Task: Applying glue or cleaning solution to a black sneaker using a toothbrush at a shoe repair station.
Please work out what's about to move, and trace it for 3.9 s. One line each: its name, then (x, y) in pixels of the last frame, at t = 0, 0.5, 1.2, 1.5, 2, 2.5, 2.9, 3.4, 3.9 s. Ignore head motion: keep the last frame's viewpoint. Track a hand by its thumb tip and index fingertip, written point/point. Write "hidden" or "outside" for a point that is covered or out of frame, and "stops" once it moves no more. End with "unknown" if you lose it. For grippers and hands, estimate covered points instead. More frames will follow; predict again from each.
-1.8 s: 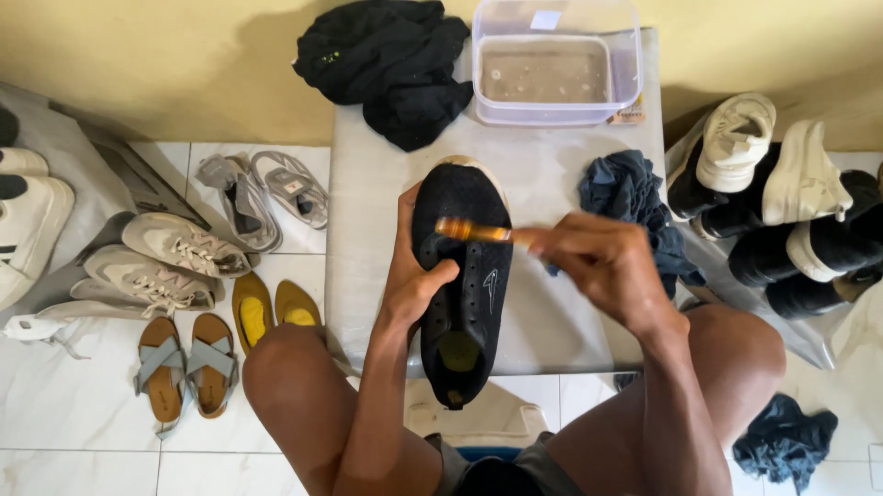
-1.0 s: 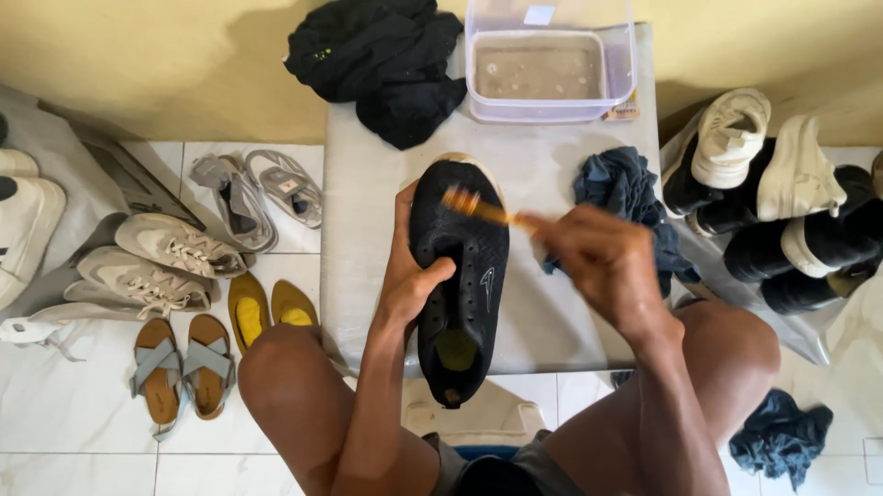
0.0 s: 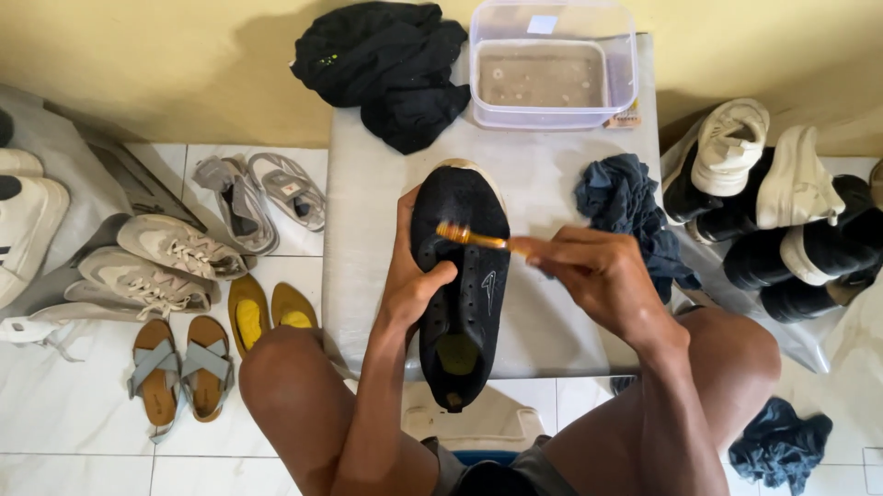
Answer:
orange toothbrush: (497, 242) (518, 205) (507, 230) (510, 220) (522, 206) (542, 205) (524, 232) (511, 272) (519, 217)
left hand: (448, 264)/(435, 181) (451, 269)/(439, 182) (450, 267)/(438, 183) (453, 271)/(440, 185) (454, 274)/(440, 186) (443, 275)/(430, 180) (447, 270)/(437, 181) (446, 274)/(448, 183) (452, 283)/(460, 190)
right hand: (532, 250)/(526, 259) (546, 238)/(547, 259) (543, 247)/(528, 239) (545, 246)/(530, 243) (554, 241)/(537, 235) (578, 227)/(567, 210) (560, 251)/(541, 242) (552, 264)/(531, 264) (549, 240)/(543, 255)

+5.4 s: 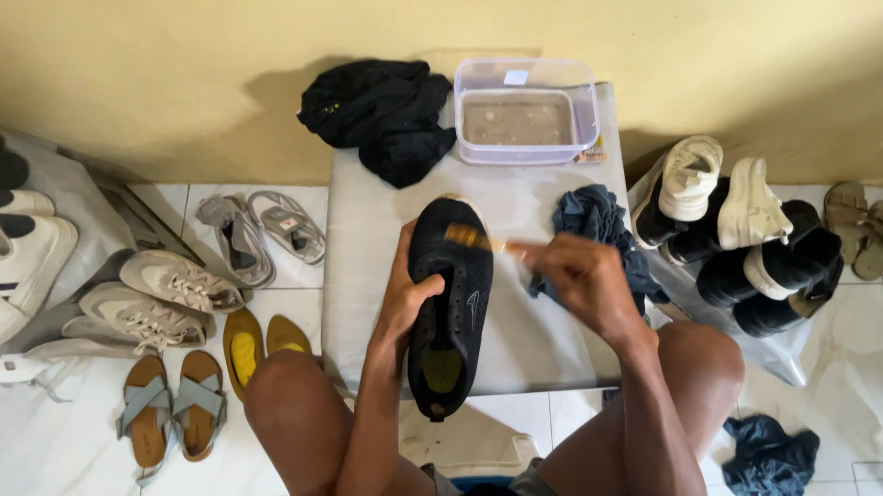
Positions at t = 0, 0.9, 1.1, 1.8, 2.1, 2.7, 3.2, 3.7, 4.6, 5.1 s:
orange toothbrush: (499, 245) (489, 268) (496, 245) (481, 265) (486, 264) (487, 278) (500, 236) (477, 273) (508, 236) (483, 293)
left hand: (443, 293)/(438, 220) (438, 286)/(431, 221) (439, 292)/(434, 222) (437, 294)/(432, 219) (437, 291)/(429, 219) (432, 293)/(429, 214) (446, 290)/(434, 211) (457, 284)/(434, 211) (462, 280)/(430, 212) (441, 265)/(416, 209)
right hand: (520, 263)/(518, 279) (519, 275)/(510, 278) (524, 263)/(511, 260) (519, 267)/(502, 258) (520, 266)/(500, 251) (523, 275)/(505, 263) (526, 260)/(513, 250) (518, 278)/(502, 276) (540, 267)/(525, 261) (521, 288)/(498, 277)

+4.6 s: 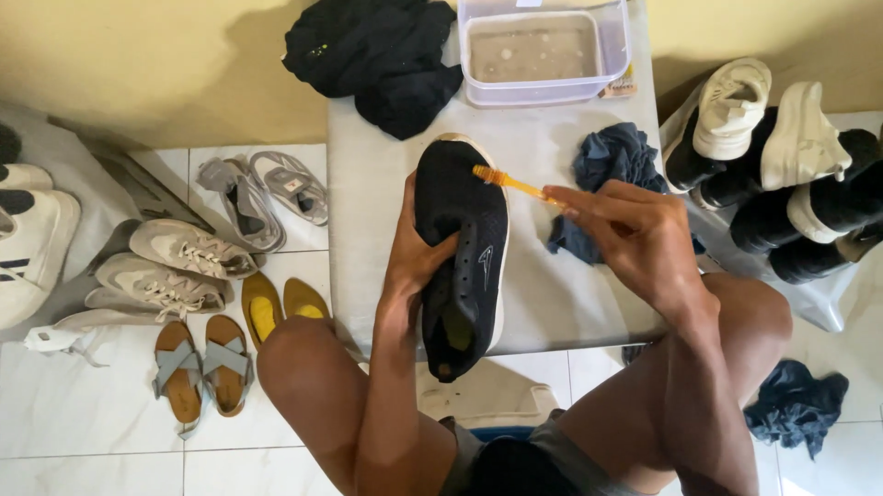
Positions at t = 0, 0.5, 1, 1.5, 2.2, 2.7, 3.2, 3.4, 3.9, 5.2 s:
orange toothbrush: (526, 189) (499, 255) (495, 217) (497, 217) (503, 222) (487, 253) (489, 264) (504, 222) (486, 271) (510, 239)
left hand: (475, 241)/(437, 165) (451, 224)/(422, 163) (449, 212)/(419, 154) (452, 208)/(432, 156) (456, 210)/(443, 163) (451, 209)/(439, 160) (454, 210)/(438, 159) (458, 215)/(442, 163) (460, 211)/(442, 162) (469, 232)/(452, 167)
right hand: (562, 224)/(545, 217) (540, 247)/(514, 237) (531, 238)/(511, 230) (528, 245)/(509, 233) (536, 246)/(517, 238) (530, 267)/(510, 261) (529, 263)/(509, 257) (539, 253)/(518, 247) (526, 273)/(504, 263) (550, 259)/(524, 252)

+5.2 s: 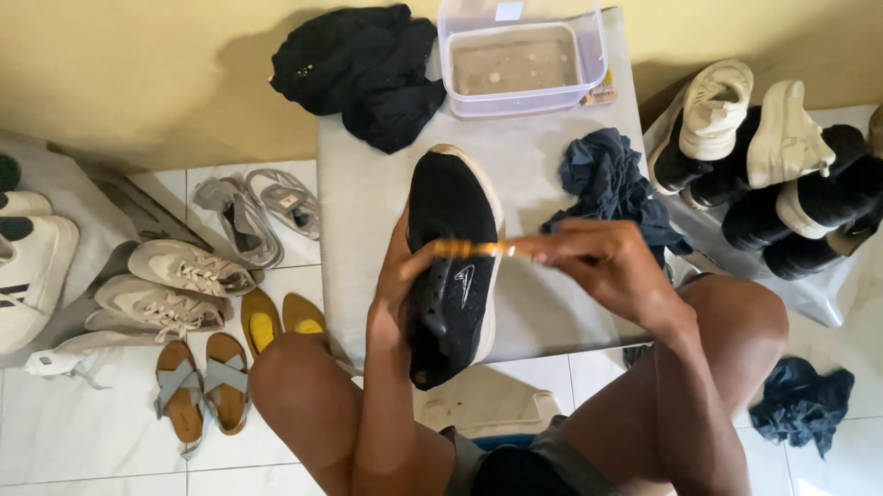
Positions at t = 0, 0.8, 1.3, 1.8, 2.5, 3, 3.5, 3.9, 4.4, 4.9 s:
black sneaker with white sole: (454, 265) (447, 259) (450, 270) (447, 265) (447, 249) (445, 261) (441, 244) (479, 249) (478, 281) (478, 284)
orange toothbrush: (491, 248) (495, 259) (508, 230) (497, 279) (556, 64) (551, 68) (559, 75) stops
left hand: (452, 243)/(434, 179) (446, 233)/(425, 175) (453, 245)/(424, 175) (440, 239)/(425, 187) (429, 227)/(418, 190) (428, 243)/(400, 205) (422, 279)/(439, 237) (362, 231)/(440, 216) (396, 249)/(451, 238) (416, 266)/(465, 249)
right hand: (532, 266)/(505, 261) (531, 263)/(507, 250) (543, 253)/(522, 238) (534, 266)/(509, 252) (587, 68)/(562, 56) (580, 76)/(567, 58) (591, 94)/(575, 68) stops

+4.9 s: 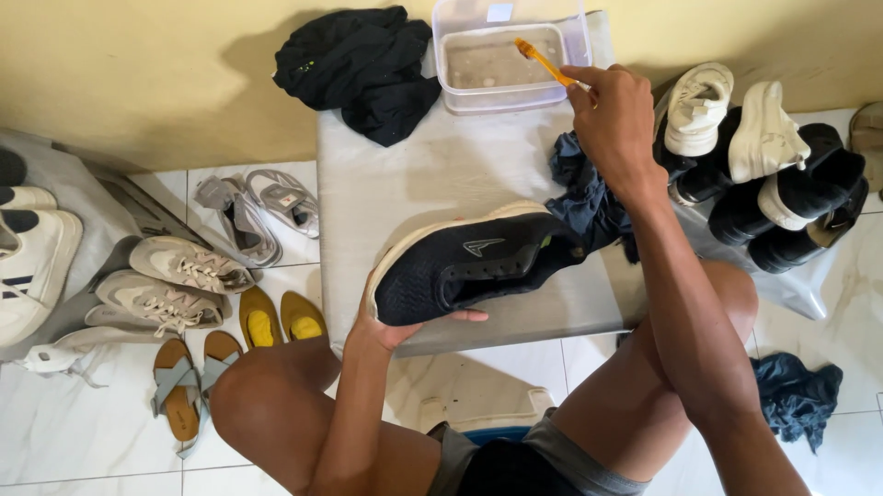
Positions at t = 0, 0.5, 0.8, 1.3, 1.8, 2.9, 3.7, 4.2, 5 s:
black sneaker with white sole: (469, 263) (459, 243) (451, 238) (434, 216) (445, 193) (431, 183) (426, 190) (431, 190) (436, 191)
orange toothbrush: (549, 68) (548, 75) (547, 74) (549, 72) (555, 80) (537, 116) (442, 251) (445, 243) (455, 226)
left hand: (411, 245)/(457, 231) (408, 261)/(439, 235) (407, 270)/(428, 239) (392, 217)/(407, 178) (404, 206)/(447, 182) (385, 191)/(393, 162) (377, 196)/(418, 205) (387, 203)/(399, 177) (394, 205)/(401, 176)
right hand: (577, 90)/(563, 65) (575, 92)/(562, 71) (576, 95)/(560, 74) (568, 99)/(561, 77) (583, 115)/(573, 89) (570, 151)/(560, 122) (480, 240)/(475, 245) (488, 248)/(474, 242) (500, 243)/(487, 235)

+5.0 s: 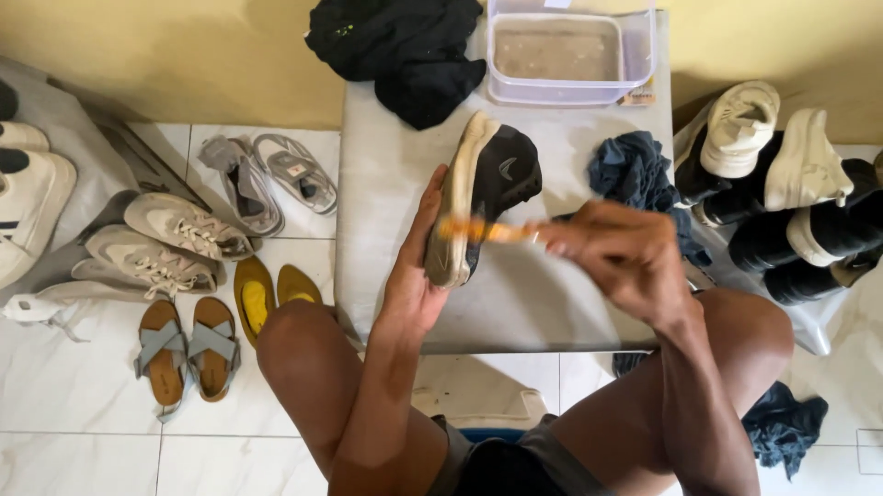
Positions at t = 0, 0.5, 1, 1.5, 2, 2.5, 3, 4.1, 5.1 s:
orange toothbrush: (502, 233) (514, 217) (511, 237) (504, 273) (504, 285) (508, 273) (512, 244) (521, 214) (516, 244)

